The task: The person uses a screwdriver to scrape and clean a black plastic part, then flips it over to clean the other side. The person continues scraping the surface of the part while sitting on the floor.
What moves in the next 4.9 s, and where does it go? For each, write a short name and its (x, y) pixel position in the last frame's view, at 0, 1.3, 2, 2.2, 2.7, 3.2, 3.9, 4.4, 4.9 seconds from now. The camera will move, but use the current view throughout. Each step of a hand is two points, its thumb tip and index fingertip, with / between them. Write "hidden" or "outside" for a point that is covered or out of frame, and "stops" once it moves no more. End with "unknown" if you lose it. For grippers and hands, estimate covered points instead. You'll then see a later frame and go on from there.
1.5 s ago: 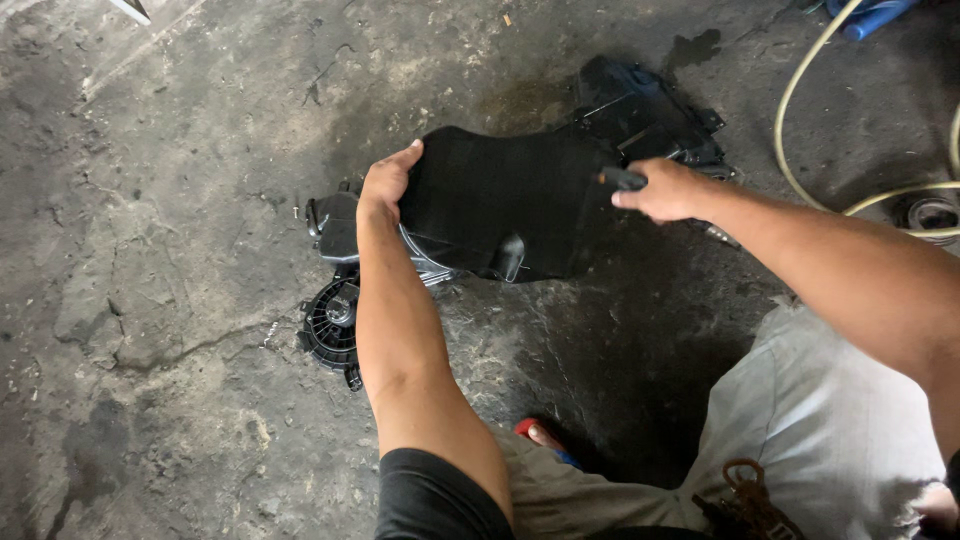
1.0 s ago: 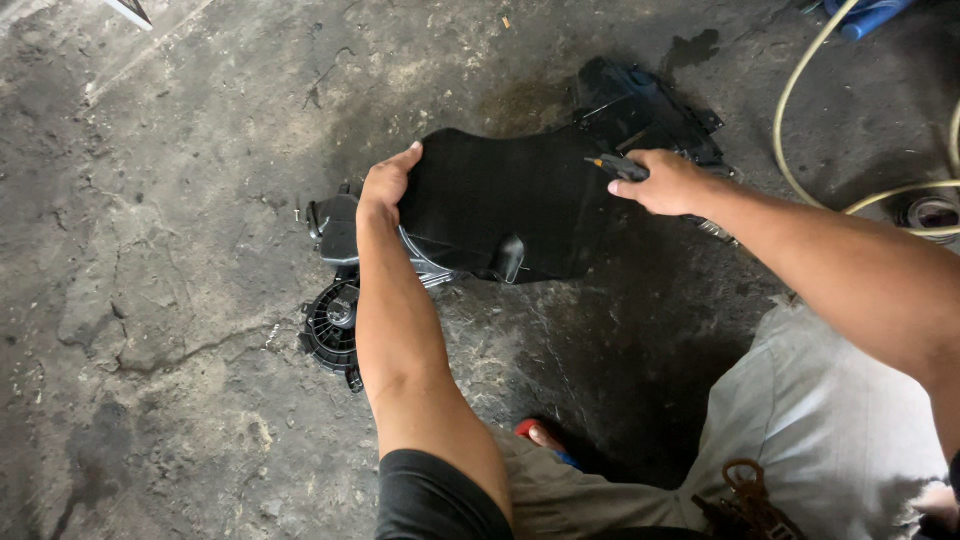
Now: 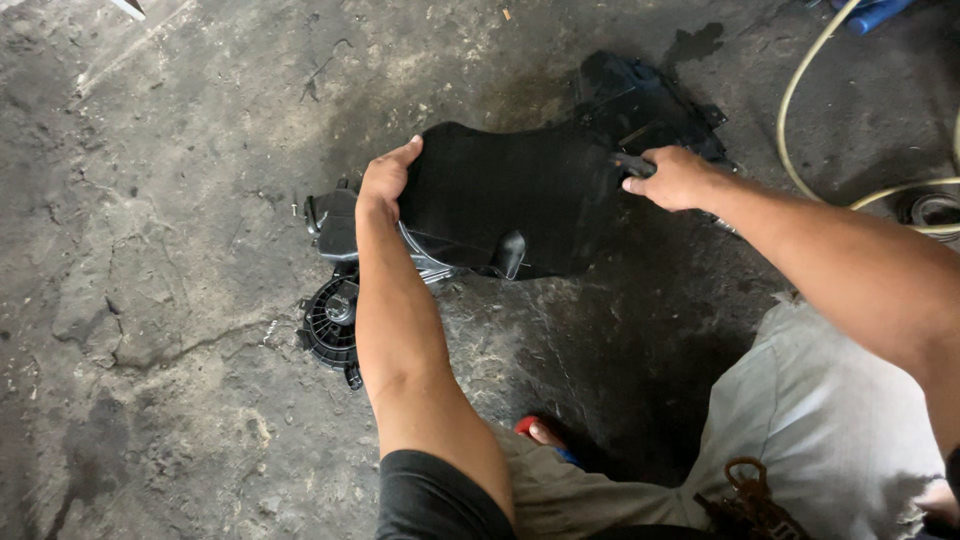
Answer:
black air blow gun with orange tip: (633, 165) (659, 257) (652, 280) (653, 289) (655, 283) (663, 250) (641, 274) (645, 253) (647, 226)
right hand: (623, 181)/(638, 176) (651, 274)/(655, 255) (640, 293)/(643, 284) (638, 303)/(642, 291) (641, 293)/(646, 282) (650, 258)/(662, 255) (630, 282)/(636, 273) (636, 264)/(642, 260) (638, 234)/(646, 229)

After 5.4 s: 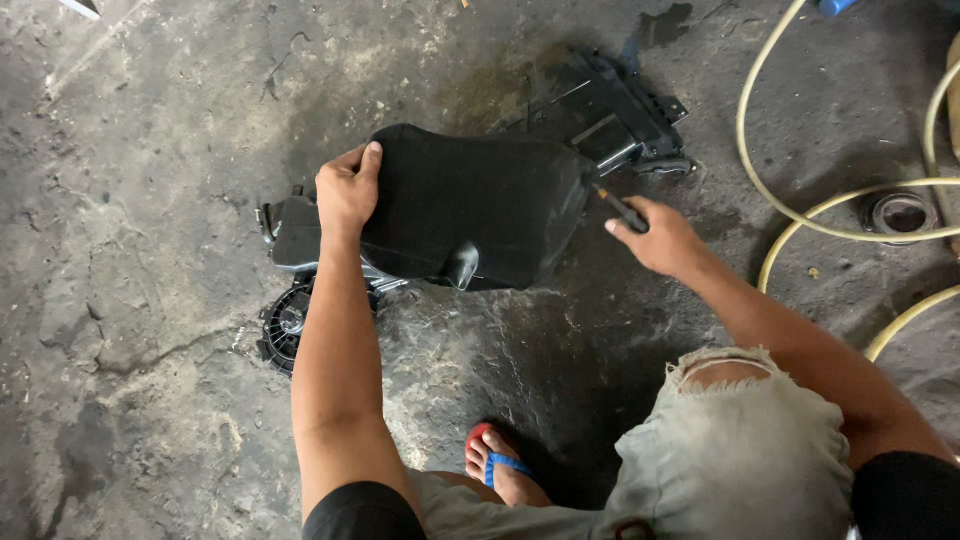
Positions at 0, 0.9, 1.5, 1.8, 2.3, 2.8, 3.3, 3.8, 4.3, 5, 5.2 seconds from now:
black air blow gun with orange tip: (626, 212) (633, 233) (608, 288) (601, 302) (609, 292) (611, 291) (616, 220) (735, 232) (670, 283) (617, 283) (613, 275)
large black plastic air box housing: (473, 207) (472, 210) (477, 210) (476, 211) (477, 209) (477, 209) (494, 206) (529, 243) (507, 270) (507, 289) (477, 279)
left hand: (374, 145)/(367, 144) (375, 147)/(369, 146) (376, 148)/(369, 147) (376, 147)/(369, 148) (375, 145)/(368, 146) (375, 146)/(369, 146) (428, 137)/(410, 155) (499, 247)/(493, 208) (440, 296)/(460, 265) (470, 277)/(461, 281) (443, 258)/(416, 211)
right hand: (610, 224)/(625, 219) (616, 247)/(630, 234) (595, 304)/(605, 283) (589, 318)/(595, 296) (596, 307)/(601, 291) (599, 307)/(605, 295) (598, 239)/(594, 215) (708, 255)/(724, 260) (659, 315)/(645, 286) (607, 324)/(578, 285) (597, 312)/(581, 273)

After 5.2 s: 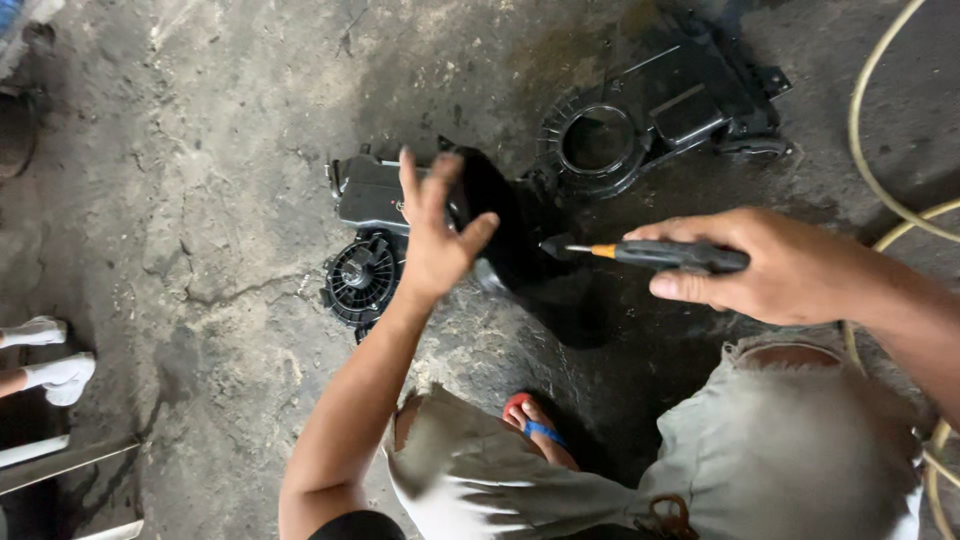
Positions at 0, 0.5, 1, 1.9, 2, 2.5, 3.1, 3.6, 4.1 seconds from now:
black air blow gun with orange tip: (672, 255) (639, 234) (628, 249) (729, 188) (725, 179) (753, 204) (936, 89) (771, 168) (742, 191)
large black plastic air box housing: (525, 252) (507, 243) (476, 238) (362, 386) (409, 364) stops
black plastic fan cover with round opening: (654, 110) (654, 110) (654, 110) (654, 110) (654, 110) (654, 110) (714, 47) outside (608, 26)
left hand: (488, 227)/(463, 176) (456, 237)/(421, 161) (417, 252)/(399, 163) (336, 396)/(330, 391) (381, 313)/(363, 288) (648, 180)/(656, 130) (709, 120)/(681, 103) (621, 29)/(638, 50) (603, 26)/(623, 47)
right hand: (651, 295)/(635, 251) (624, 263)/(619, 238) (619, 274)/(615, 258) (708, 203)/(719, 191) (702, 199)/(712, 184) (730, 217)/(742, 201) (890, 120)/(898, 123) (713, 204)/(742, 128) (685, 230)/(715, 154)

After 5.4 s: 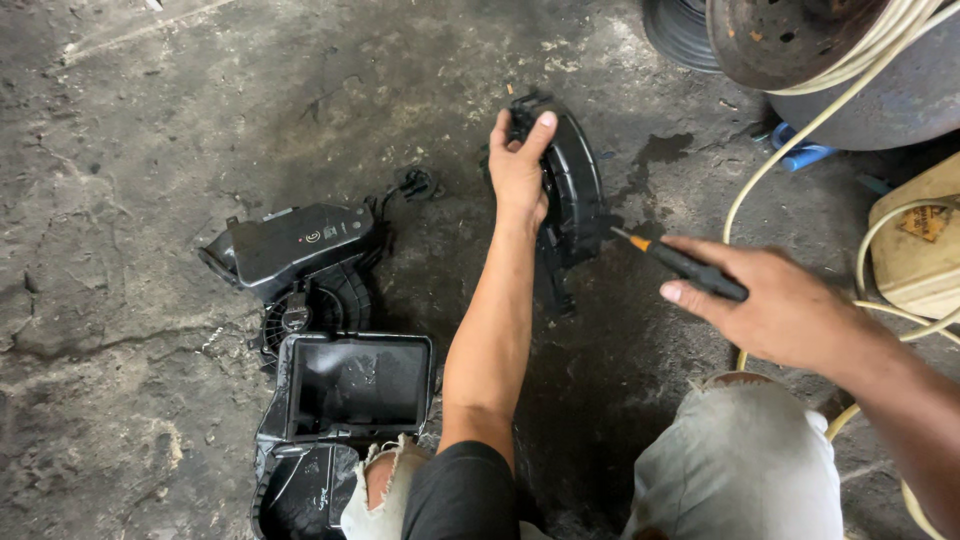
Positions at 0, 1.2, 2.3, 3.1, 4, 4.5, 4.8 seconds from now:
black air blow gun with orange tip: (693, 268) (674, 201) (694, 266) (744, 282) (672, 224) (631, 232) (635, 219)
black plastic fan cover with round opening: (562, 195) (600, 188) (587, 169) (590, 165) (591, 206) (607, 206) (600, 210)
left hand: (547, 122)/(510, 113) (575, 121)/(535, 107) (522, 109)/(490, 118) (536, 100)/(510, 99) (516, 171)/(522, 175) (528, 193)/(525, 167) (519, 186)/(514, 168)
right hand: (657, 295)/(669, 248) (646, 228)/(668, 163) (674, 282)/(687, 244) (711, 299)/(727, 267) (652, 237)/(655, 205) (621, 243)/(617, 234) (623, 228)/(623, 204)

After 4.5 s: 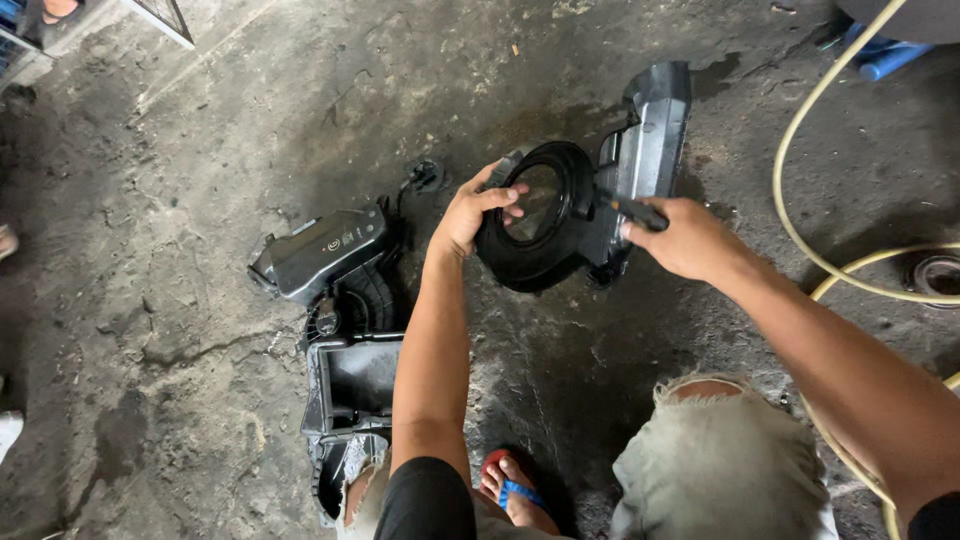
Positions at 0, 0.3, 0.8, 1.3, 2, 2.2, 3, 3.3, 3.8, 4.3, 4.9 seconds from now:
black air blow gun with orange tip: (638, 213) (632, 202) (582, 250) (569, 276) (603, 274) (619, 248) (599, 225) (632, 214) (667, 194) (707, 154) (680, 241)
left hand: (512, 193)/(513, 160) (503, 187)/(503, 162) (497, 178)/(501, 166) (500, 181)/(505, 167) (499, 180)/(500, 164) (500, 180)/(503, 164) (500, 181)/(502, 165) (499, 184)/(500, 165) (496, 188)/(493, 166) stops
right hand: (624, 229)/(626, 215) (614, 217)/(620, 184) (570, 273)/(565, 233) (557, 298)/(548, 262) (596, 293)/(594, 268) (606, 264)/(607, 245) (588, 245)/(589, 211) (614, 228)/(623, 204) (649, 207)/(667, 189) (682, 162)/(693, 156) (661, 245)/(672, 251)

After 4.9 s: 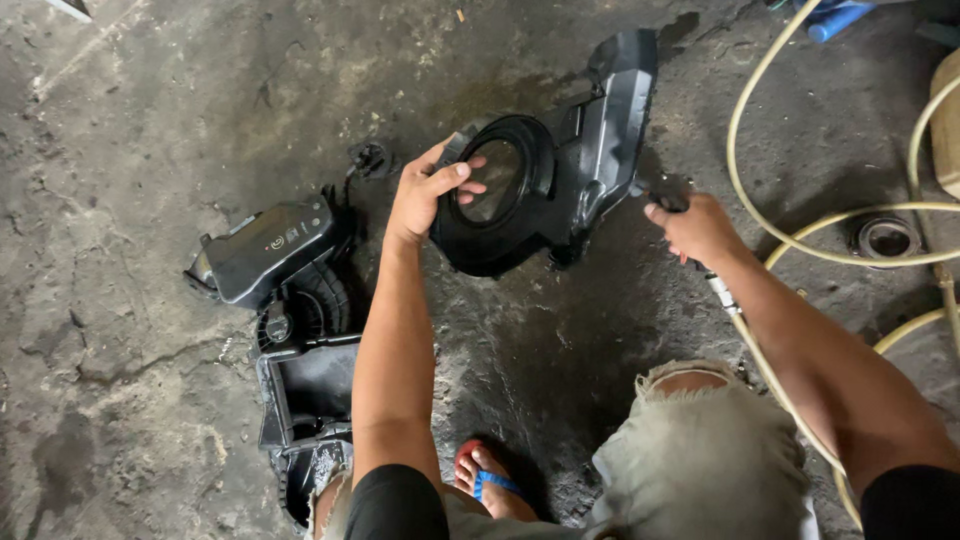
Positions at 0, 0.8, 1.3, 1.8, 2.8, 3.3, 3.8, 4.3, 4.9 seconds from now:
black air blow gun with orange tip: (670, 206) (621, 266) (637, 246) (641, 210) (652, 212) (628, 245) (602, 264) (651, 203) (623, 219)
black plastic fan cover with round opening: (555, 174) (555, 174) (554, 173) (556, 173) (556, 176) (559, 177) (559, 175) (570, 176) (574, 179)
left hand: (463, 166)/(465, 134) (463, 168)/(467, 135) (461, 166)/(463, 134) (463, 168)/(467, 135) (465, 170)/(469, 138) (467, 171)/(470, 137) (469, 170)/(474, 137) (489, 170)/(487, 132) (493, 174)/(485, 134)
right hand: (650, 211)/(662, 216) (608, 279)/(615, 282) (618, 255)/(636, 268) (626, 226)/(633, 228) (633, 226)/(647, 232) (611, 258)/(621, 264) (589, 284)/(601, 283) (623, 220)/(631, 184) (607, 237)/(617, 226)

